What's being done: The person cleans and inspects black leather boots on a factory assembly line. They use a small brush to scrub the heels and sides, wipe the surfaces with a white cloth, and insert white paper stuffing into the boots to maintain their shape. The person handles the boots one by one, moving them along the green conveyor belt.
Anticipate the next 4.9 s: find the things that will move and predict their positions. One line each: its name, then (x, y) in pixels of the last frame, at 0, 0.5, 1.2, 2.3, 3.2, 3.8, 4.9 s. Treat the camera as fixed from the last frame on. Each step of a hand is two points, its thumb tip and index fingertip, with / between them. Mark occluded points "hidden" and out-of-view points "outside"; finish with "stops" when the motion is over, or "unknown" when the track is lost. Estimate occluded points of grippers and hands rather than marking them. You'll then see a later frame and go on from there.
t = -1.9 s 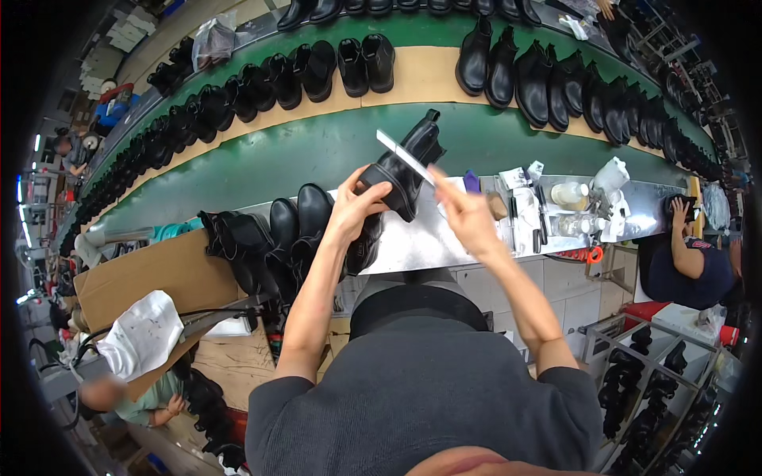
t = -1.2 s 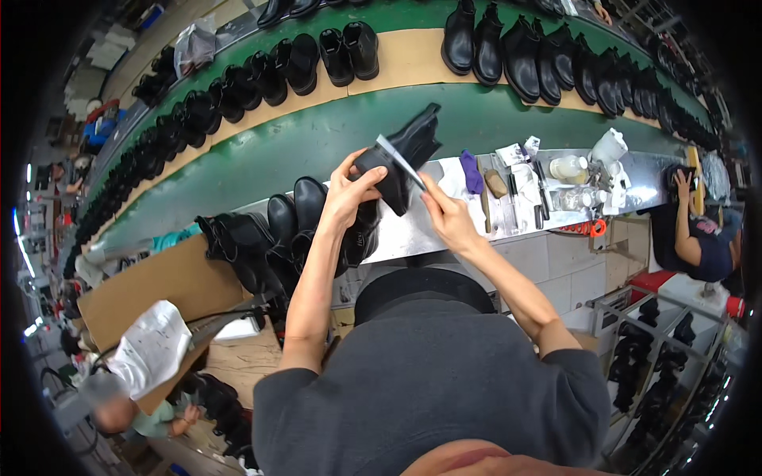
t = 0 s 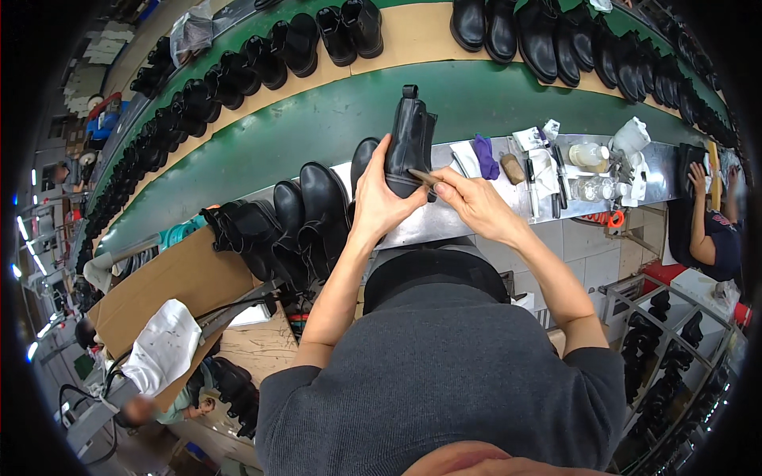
right hand: (443, 186)/(440, 189) (432, 183)/(447, 185) (426, 181)/(442, 182) (430, 178)/(442, 186) (421, 178)/(432, 186) (417, 180)/(433, 183) (428, 175)/(438, 191)

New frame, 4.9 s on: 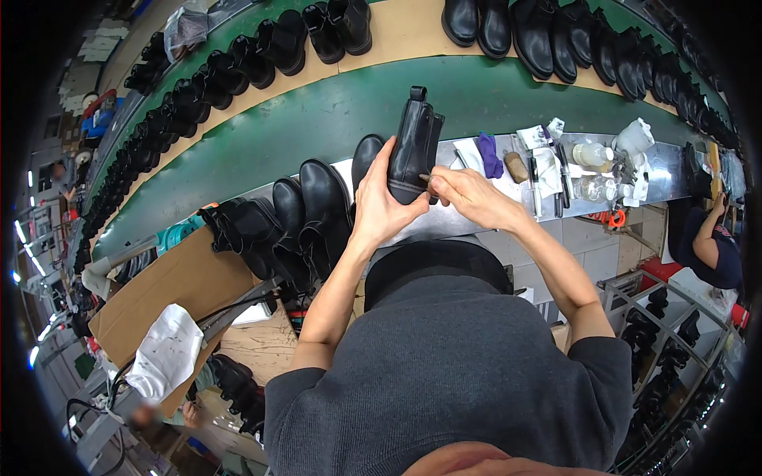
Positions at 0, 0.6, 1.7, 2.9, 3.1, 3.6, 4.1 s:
black leather ankle boot: (414, 146) (422, 149) (464, 173) (459, 166) (454, 166) (460, 169) (460, 169)
black leather ankle boot: (364, 164) (364, 164) (364, 164) (363, 183) (359, 136) (379, 138) (380, 142)
thin wooden stick tool: (426, 178) (424, 180) (503, 158) hidden hidden hidden hidden
left hand: (422, 194)/(390, 138) (436, 196)/(399, 139) (483, 243)/(447, 175) (385, 215)/(347, 192) (384, 170)/(336, 149) (389, 167)/(342, 155) (389, 176)/(337, 139)
right hand: (432, 179)/(442, 194) (431, 182)/(447, 191) (476, 171)/(499, 161) (492, 194)/(495, 179) (473, 197)/(487, 175) (531, 203)/(530, 197) (501, 183)/(503, 178)

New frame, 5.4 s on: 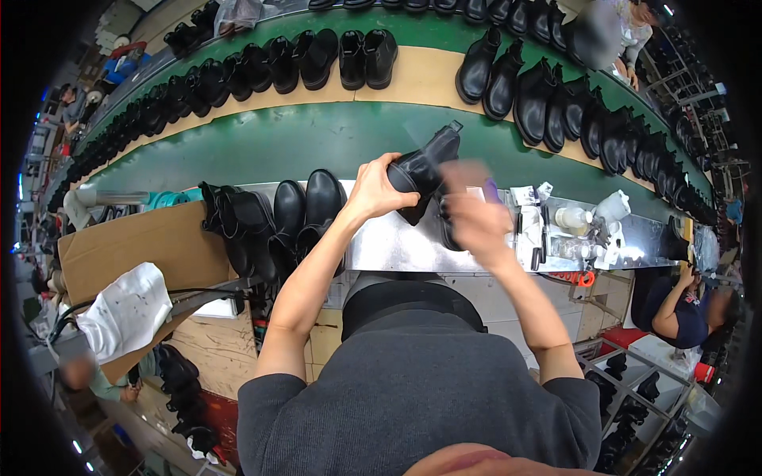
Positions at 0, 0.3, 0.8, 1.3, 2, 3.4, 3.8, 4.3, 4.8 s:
flat metal strip: (426, 152) (670, 153) (426, 179) (488, 148) (490, 225) stops
thin wooden stick tool: hidden (542, 190) hidden hidden (432, 204) (413, 199) (415, 198) (414, 196) (408, 199)
left hand: (414, 197)/(396, 159) (410, 196)/(394, 160) (419, 195)/(405, 159) (412, 200)/(392, 160) (416, 219)/(388, 174) (415, 215)/(393, 173) stops
right hand: (455, 203)/(453, 171) (543, 181)/(570, 142) (460, 205)/(458, 172) (489, 215)/(495, 186) (435, 209)/(436, 212) (419, 201)/(425, 208) (423, 198)/(425, 215) (421, 196)/(421, 212) (415, 201)/(422, 212)

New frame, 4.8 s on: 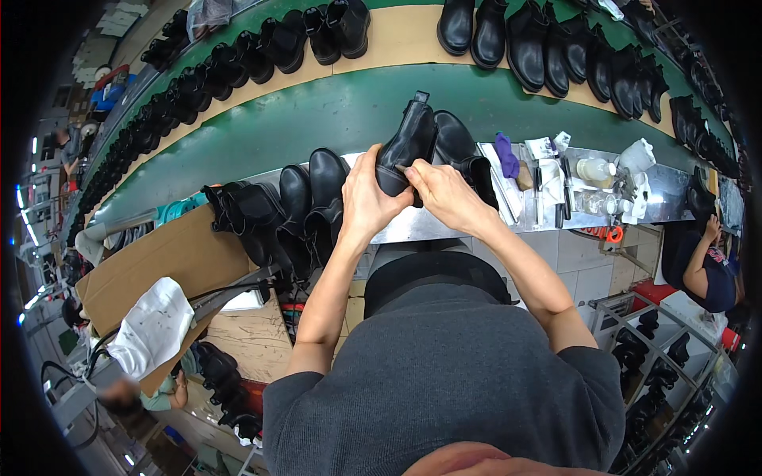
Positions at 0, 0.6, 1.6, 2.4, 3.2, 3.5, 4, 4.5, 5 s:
black leather ankle boot: (460, 148) (460, 148) (460, 148) (460, 148) (460, 148) (460, 148) (460, 148) (476, 169) (472, 152)
black leather ankle boot: (407, 145) (395, 142) (395, 139) (399, 142) (401, 146) (403, 148) (412, 151) (364, 194) (381, 144)
thin wooden stick tool: (402, 169) (392, 162) (397, 164) (398, 166) (401, 169) (406, 171) (532, 158) (545, 181) (545, 181)
left hand: (408, 185)/(378, 146) (399, 185)/(366, 146) (396, 181)/(365, 142) (405, 182)/(369, 144) (413, 186)/(373, 149) (416, 189)/(372, 153) (423, 188)/(353, 158) (372, 206)/(364, 196) (336, 201)/(368, 174)
right hand: (409, 171)/(420, 180) (396, 164)/(410, 176) (400, 169)/(411, 168) (401, 170)/(415, 177) (406, 176)/(418, 179) (410, 178)/(421, 184) (528, 157)/(537, 143) (504, 175)/(499, 161) (498, 170)/(482, 152)

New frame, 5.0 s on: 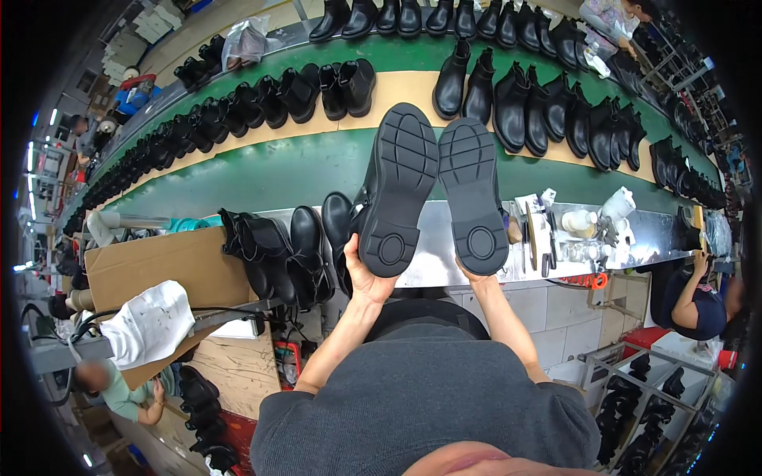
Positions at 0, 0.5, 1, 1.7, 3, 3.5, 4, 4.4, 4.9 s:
black leather ankle boot: (473, 194) (444, 221) (448, 225) (472, 215) (432, 165) (418, 79) (411, 77) stops
black leather ankle boot: (395, 190) (407, 227) (402, 228) (388, 242) (396, 169) (392, 89) (387, 86) (381, 89) (381, 89)
black leather ankle boot: (451, 81) (451, 81) (451, 81) (451, 81) (451, 81) (451, 81) (448, 88) (439, 108) (417, 243)
black leather ankle boot: (479, 88) (479, 88) (479, 88) (479, 88) (479, 88) (479, 88) (472, 101) (487, 117) (407, 186)
left hand: (352, 235)/(381, 216) (408, 276)/(393, 234) (417, 210)/(390, 178) (397, 165)/(373, 177) (398, 158)/(391, 173) (392, 64)/(389, 85) (381, 88)/(374, 91) (316, 99)/(333, 97) (395, 203)/(387, 192)
right hand: (491, 221)/(478, 205) (458, 240)/(462, 228) (434, 215)/(465, 180) (451, 168)/(445, 160) (447, 163)/(450, 167) (417, 98)/(424, 95) (456, 79)/(466, 76) (461, 111)/(466, 102) (434, 210)/(429, 207)

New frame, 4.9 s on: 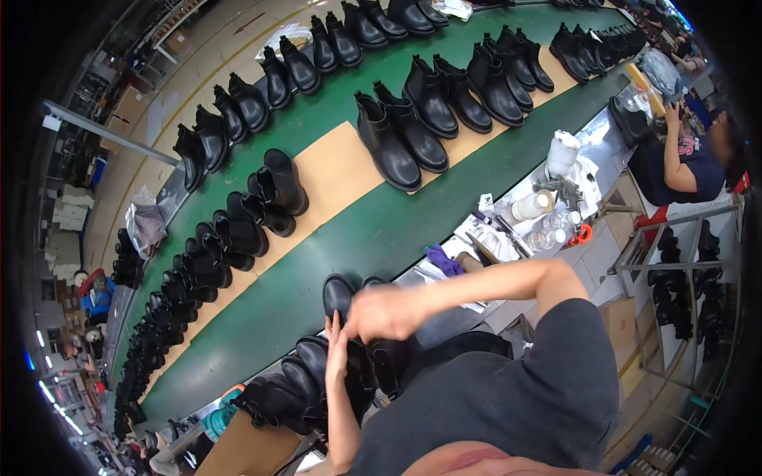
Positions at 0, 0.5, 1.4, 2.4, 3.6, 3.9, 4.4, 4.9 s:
black leather ankle boot: (388, 345) (387, 326) (387, 326) (394, 320) (366, 327) (359, 329) (384, 330) (395, 344)
black leather ankle boot: (343, 315) (346, 323) (348, 329) (363, 326) (323, 309) (317, 316) (354, 331) (353, 323)
left hand: (347, 327)/(336, 312) (336, 309)/(333, 306) (341, 322)/(335, 318) (316, 330)/(346, 329) (317, 332)/(351, 307) (318, 331)/(350, 307) (341, 329)/(345, 330) (340, 306)/(359, 311)
right hand: (376, 336)/(369, 339) (467, 139)/(478, 145) (466, 136)/(471, 135) (404, 305)/(413, 302) (398, 260)/(384, 267) (396, 271)/(383, 269) (396, 309)/(391, 304) (458, 293)/(462, 284)

